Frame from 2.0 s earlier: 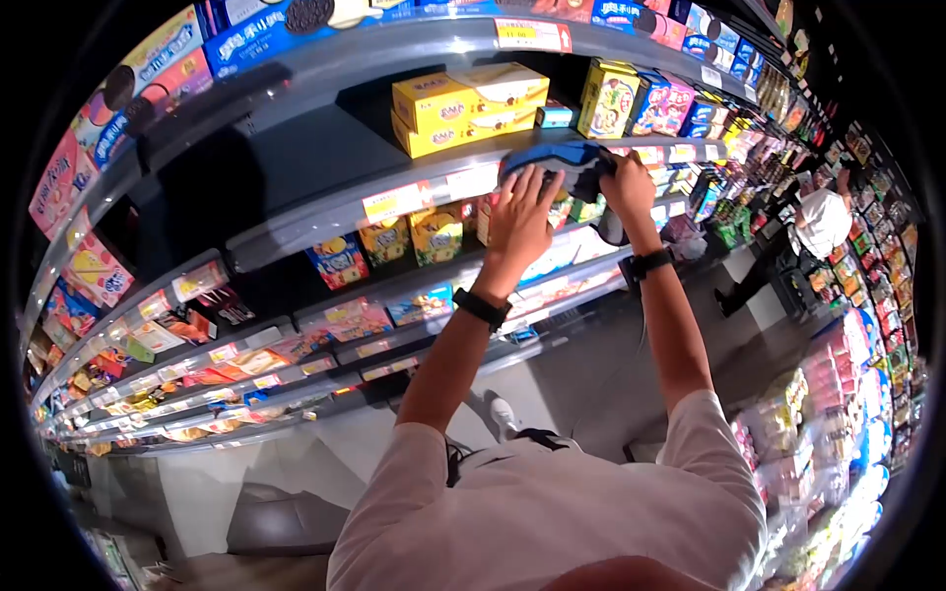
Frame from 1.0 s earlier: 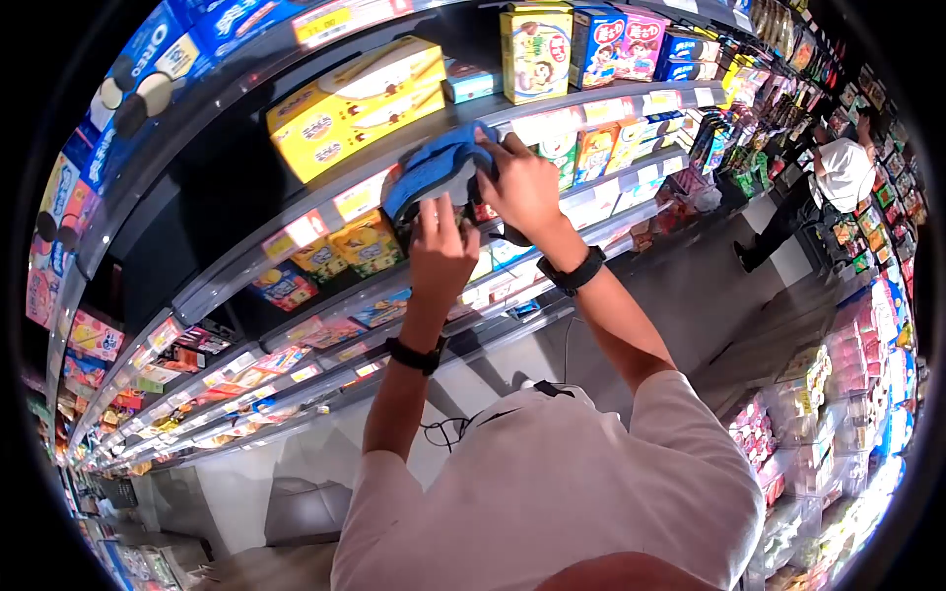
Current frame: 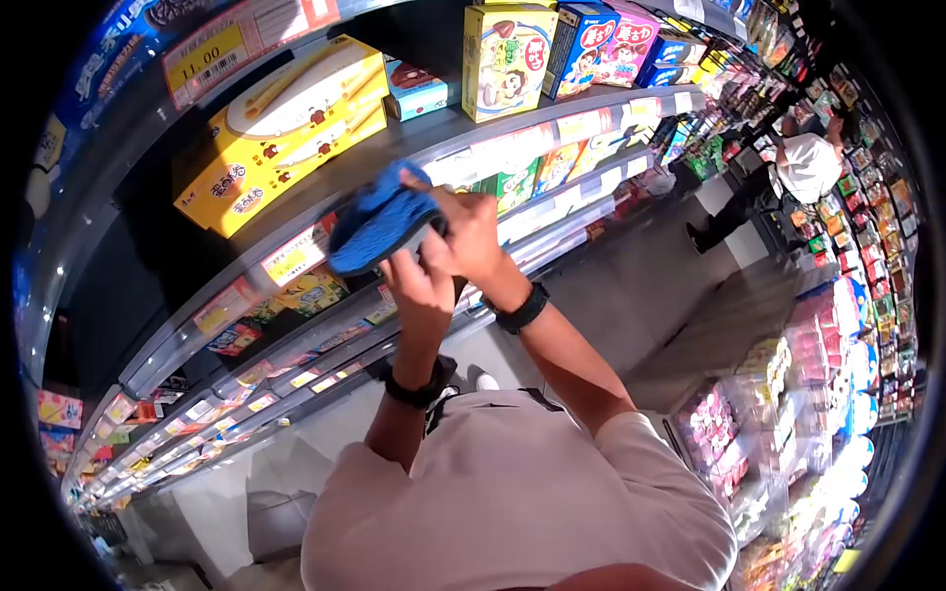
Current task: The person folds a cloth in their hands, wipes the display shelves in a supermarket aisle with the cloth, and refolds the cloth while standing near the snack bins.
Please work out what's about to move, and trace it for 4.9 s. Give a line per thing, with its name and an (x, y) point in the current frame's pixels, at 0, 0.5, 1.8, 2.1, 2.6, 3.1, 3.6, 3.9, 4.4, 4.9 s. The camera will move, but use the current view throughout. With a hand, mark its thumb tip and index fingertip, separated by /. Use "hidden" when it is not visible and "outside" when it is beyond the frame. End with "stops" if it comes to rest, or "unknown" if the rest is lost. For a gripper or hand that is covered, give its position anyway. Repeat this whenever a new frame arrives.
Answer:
blue and gray cleaning cloth: (384, 222) (300, 278) (666, 114) (592, 138) (540, 175) (509, 191) (433, 225) (432, 225) (500, 189) (598, 140)
left hand: (444, 245)/(409, 218) (366, 276)/(341, 255) (670, 159)/(667, 123) (613, 191)/(602, 160) (547, 232)/(530, 201) (483, 198)/(499, 197) (402, 233)/(418, 216) (399, 225)/(408, 212) (476, 186)/(483, 184) (582, 144)/(579, 138)
right hand: (425, 220)/(410, 174) (356, 281)/(322, 222) (682, 123)/(682, 119) (620, 140)/(621, 110) (567, 161)/(560, 128) (520, 198)/(512, 153) (446, 251)/(437, 182) (449, 253)/(433, 190) (509, 214)/(508, 158) (618, 153)/(609, 118)

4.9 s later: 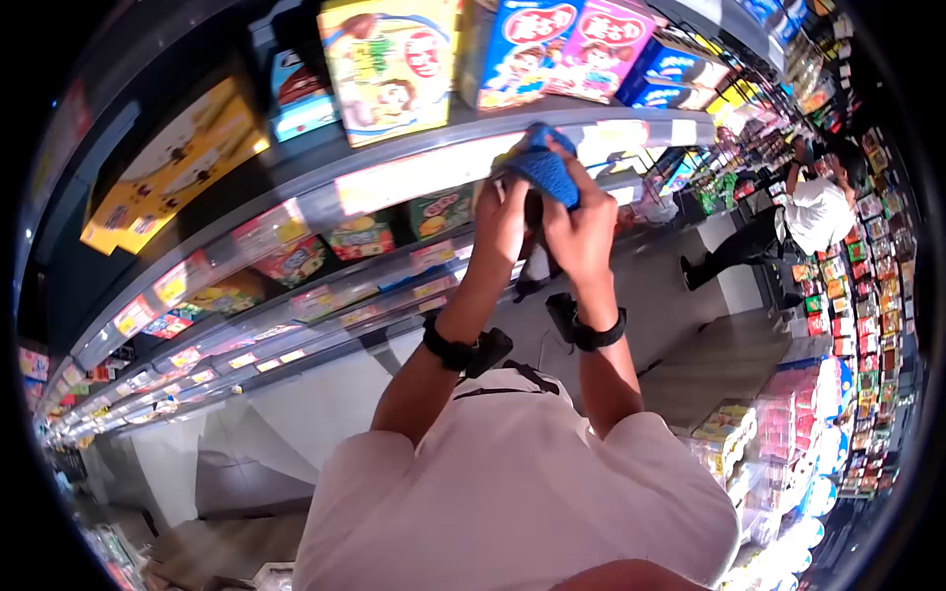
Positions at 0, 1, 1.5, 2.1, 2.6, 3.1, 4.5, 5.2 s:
blue and gray cleaning cloth: (540, 170) (601, 160) (475, 222) (490, 269) (323, 322) (347, 306) (265, 531) outside
left hand: (518, 172)/(523, 163) (587, 156)/(594, 143) (451, 257)/(454, 244) (487, 289)/(474, 267) (342, 323)/(330, 310) (351, 321)/(340, 320) (276, 534)/(269, 532) (283, 589)/outside
right hand: (558, 191)/(554, 143) (613, 177)/(614, 137) (494, 233)/(482, 189) (513, 276)/(522, 249) (406, 418)/(392, 344) outside (282, 523)/(272, 524) outside

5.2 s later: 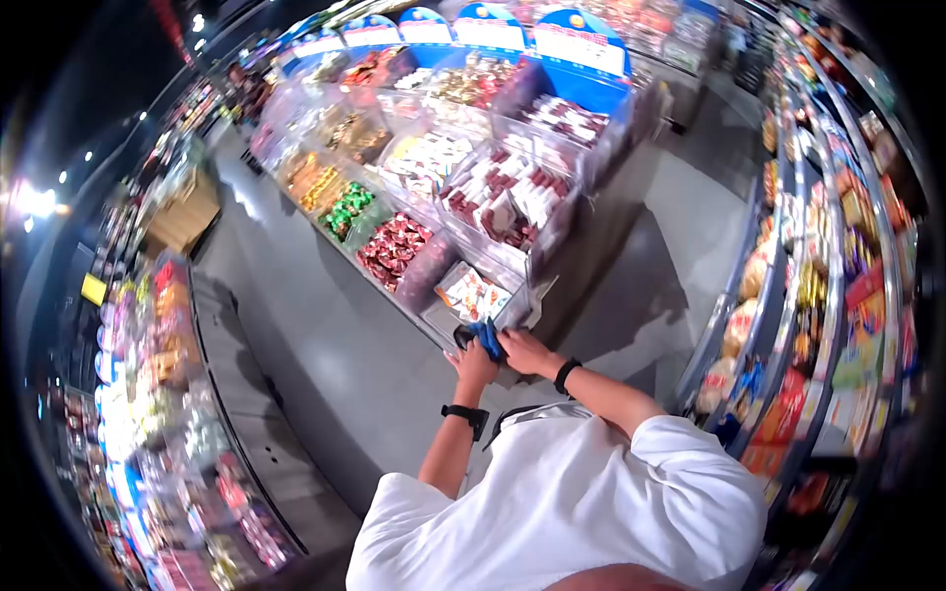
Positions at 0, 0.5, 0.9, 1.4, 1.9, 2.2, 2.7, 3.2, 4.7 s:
blue and gray cleaning cloth: (482, 338) (518, 292) (508, 313) (535, 225) (543, 230) (559, 205) (545, 233) (575, 189) (507, 272)
left hand: (492, 361)/(474, 337) (528, 313)/(510, 294) (493, 329)/(485, 325) (543, 244)/(525, 231) (538, 246)/(524, 227) (563, 211)/(542, 198) (547, 253)/(532, 236) (572, 211)/(569, 188) (507, 277)/(489, 281)
right hand: (506, 352)/(501, 339) (543, 300)/(538, 290) (539, 321)/(538, 315) (589, 157)/(571, 151) (664, 40)/(647, 51) (652, 66)/(648, 81) (672, 79)/(672, 84) (661, 109)/(657, 98) (638, 166)/(616, 156)

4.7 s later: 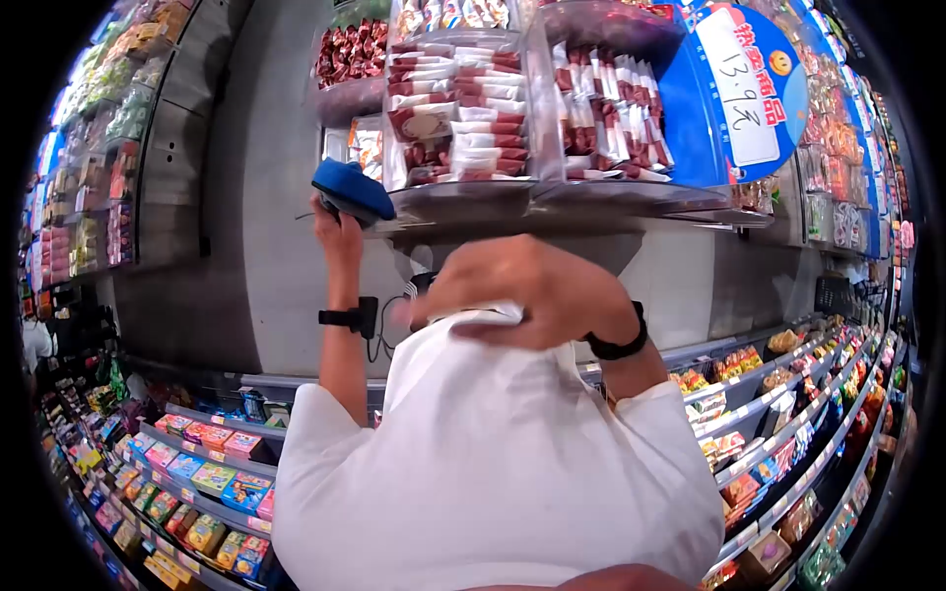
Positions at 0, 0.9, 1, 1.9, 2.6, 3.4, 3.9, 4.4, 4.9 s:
blue and gray cleaning cloth: (352, 194) (681, 183) (667, 170) (637, 183) (626, 186) (663, 171) (706, 173) (685, 182) (687, 184)
left hand: (343, 200)/(328, 187) (671, 189)/(674, 154) (646, 171)/(632, 137) unknown
right hand: (466, 335)/(408, 313) (728, 212)/(737, 195) (698, 221)/(703, 194) (690, 191)/(667, 172) (683, 191)/(662, 169) (685, 208)/(682, 187) (726, 233)/(736, 216) (702, 233)/(705, 199) (723, 221)/(715, 196)

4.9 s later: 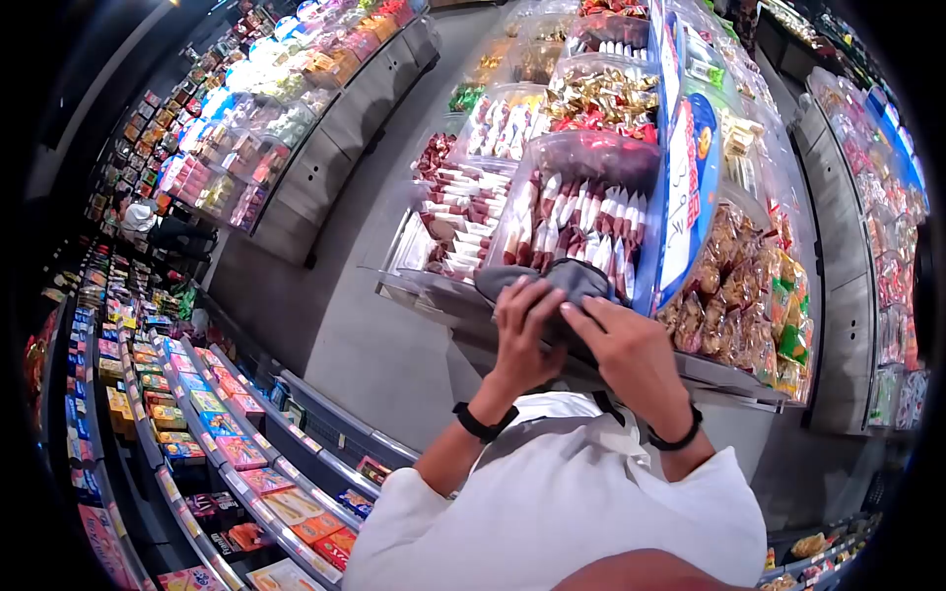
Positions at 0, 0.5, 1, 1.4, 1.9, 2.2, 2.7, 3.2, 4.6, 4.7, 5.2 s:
blue and gray cleaning cloth: (556, 295) (501, 276) (436, 269) (421, 280) (404, 267) (410, 268) (412, 265) (387, 261) (293, 250) (273, 240) (246, 220)
left hand: (559, 330)/(556, 289) (471, 305)/(455, 290) (390, 300)/(380, 286) (405, 299)/(404, 268) (387, 294)/(388, 263) (385, 289)/(392, 263) (385, 285)/(395, 275) (373, 269)/(374, 257) (292, 252)/(297, 248) (272, 243)/(275, 241) (244, 215)/(253, 219)
right hand: (593, 341)/(577, 308) (464, 306)/(447, 281) (420, 285)/(400, 265) (438, 301)/(428, 287) (394, 288)/(383, 274) (406, 279)/(397, 268) (398, 274)/(394, 267) (380, 287)/(373, 273) (294, 247)/(292, 243) (274, 240)/(271, 236) (245, 215)/(241, 212)

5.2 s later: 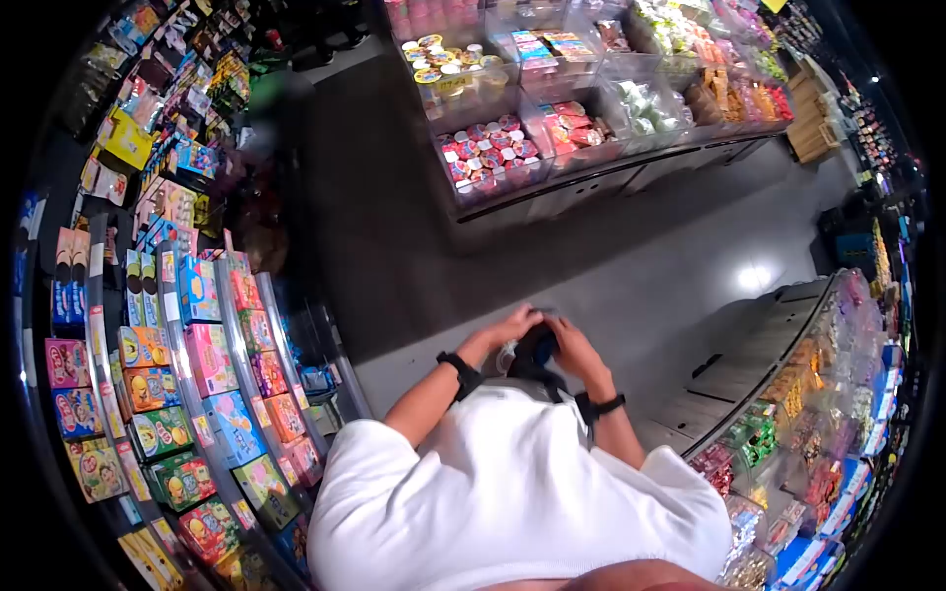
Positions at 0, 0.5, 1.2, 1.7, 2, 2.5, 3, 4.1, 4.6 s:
blue and gray cleaning cloth: (538, 337) (441, 141) (487, 138) (537, 125) (555, 125) (625, 131) (627, 100) (707, 112) (735, 118)
left hand: (540, 318)/(534, 309) (428, 139)/(416, 136) (479, 140)/(469, 137) (547, 136)/(537, 124) (555, 140)/(546, 127) (617, 146)/(608, 141) (632, 105)/(632, 101) (702, 109)/(699, 100) (729, 123)/(730, 117)
right hand: (555, 348)/(546, 318) (468, 163)/(448, 141) (506, 137)/(493, 128) (547, 118)/(542, 110) (574, 132)/(565, 120) (642, 137)/(637, 125) (640, 127)/(635, 120) (720, 135)/(713, 123) (744, 126)/(744, 115)

